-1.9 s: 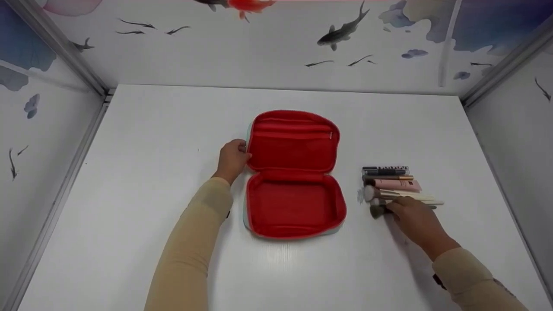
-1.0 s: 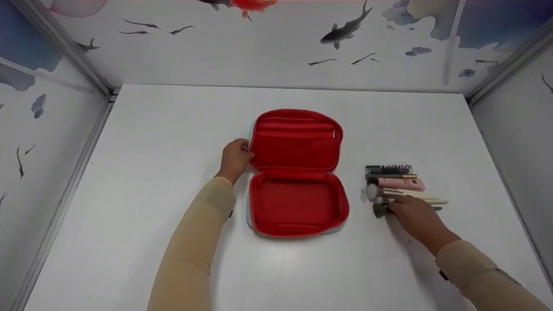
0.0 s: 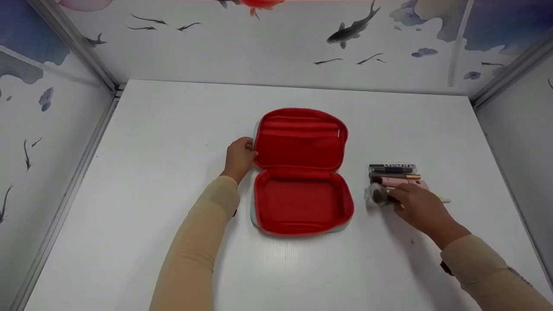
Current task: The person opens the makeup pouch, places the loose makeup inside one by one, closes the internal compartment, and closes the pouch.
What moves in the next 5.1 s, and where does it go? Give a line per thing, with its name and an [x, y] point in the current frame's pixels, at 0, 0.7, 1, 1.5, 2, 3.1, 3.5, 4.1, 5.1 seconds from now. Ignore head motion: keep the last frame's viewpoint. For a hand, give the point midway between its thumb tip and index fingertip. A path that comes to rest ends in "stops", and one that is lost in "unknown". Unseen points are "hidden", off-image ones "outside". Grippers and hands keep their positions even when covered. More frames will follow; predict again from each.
dark green makeup brush: [388, 198] [376, 169] [368, 157] [350, 142] [334, 127] [299, 119] [296, 119] [295, 118] [297, 132]
right hand: [394, 201] [381, 176] [372, 163] [353, 147] [334, 133] [303, 126] [301, 126] [301, 126] [303, 140]

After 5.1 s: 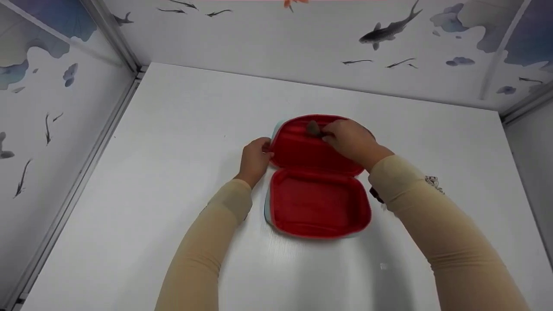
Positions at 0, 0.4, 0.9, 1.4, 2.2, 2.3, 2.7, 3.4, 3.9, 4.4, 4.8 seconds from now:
dark green makeup brush: [320, 132] [317, 134] [315, 136] [312, 139] [317, 150] [318, 151] [321, 156] stops
right hand: [326, 142] [324, 141] [321, 141] [318, 147] [315, 148] [315, 147] [319, 141] [349, 155] [370, 165] [392, 181] [405, 192]

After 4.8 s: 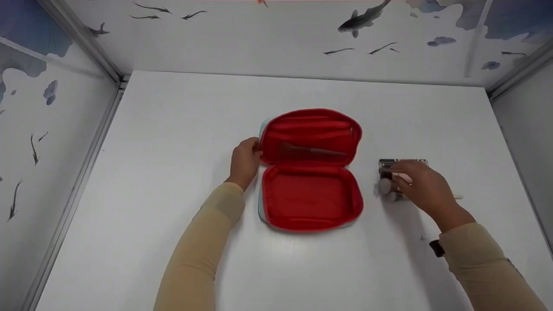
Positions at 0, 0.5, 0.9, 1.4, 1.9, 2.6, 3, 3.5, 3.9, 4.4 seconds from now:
small white makeup brush: [400, 196] [400, 196] [400, 196] [400, 196] [400, 196] [402, 199] [402, 200] [408, 200] [408, 195] [407, 176]
right hand: [395, 177] [410, 189] [412, 195] [410, 201] [407, 201] [409, 202] [409, 203] [414, 203] [416, 201] [415, 180]

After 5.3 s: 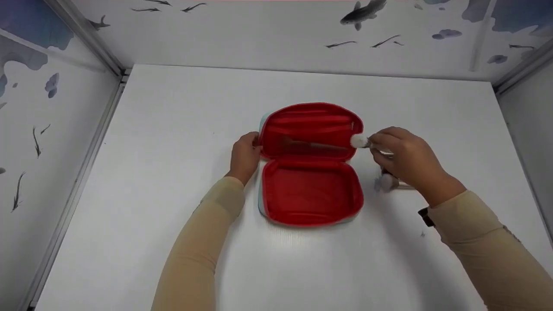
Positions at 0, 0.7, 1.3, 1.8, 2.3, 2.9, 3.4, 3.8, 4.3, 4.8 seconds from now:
small white makeup brush: [370, 144] [341, 126] [314, 119] [299, 112] [292, 110] [291, 114] [295, 122] [293, 120] [285, 127] [282, 130]
right hand: [374, 147] [342, 129] [318, 123] [305, 115] [300, 114] [303, 123] [308, 132] [307, 129] [304, 131] [300, 137]

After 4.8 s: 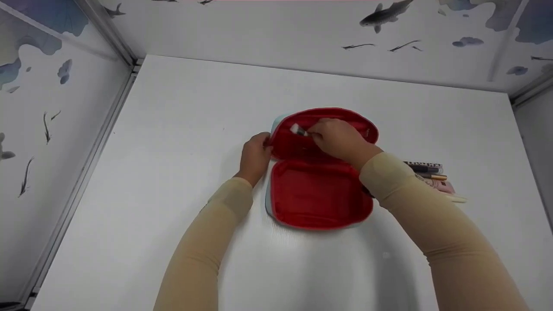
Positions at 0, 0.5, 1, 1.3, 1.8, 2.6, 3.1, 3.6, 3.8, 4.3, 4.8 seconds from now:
small white makeup brush: [302, 132] [298, 147] [324, 151] stops
right hand: [312, 139] [311, 152] [317, 141] [331, 145] [353, 152] [383, 163] [398, 174] [404, 183] [407, 185] [412, 191] [421, 195]

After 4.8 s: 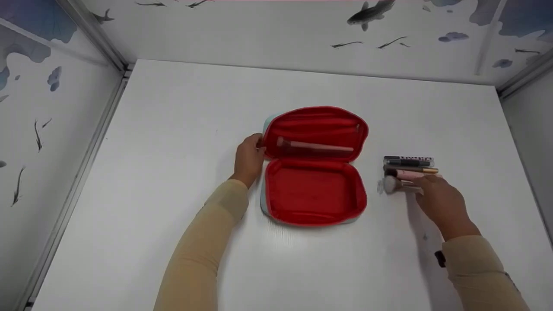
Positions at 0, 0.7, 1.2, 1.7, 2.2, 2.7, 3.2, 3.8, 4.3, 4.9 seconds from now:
large fluffy white powder brush: [403, 186] [402, 186] [401, 185] [400, 186] [397, 180] [384, 172] [367, 163] [348, 145] [324, 129] [305, 122]
right hand: [413, 188] [413, 187] [411, 187] [411, 187] [409, 182] [396, 175] [380, 167] [360, 149] [337, 134] [316, 126]

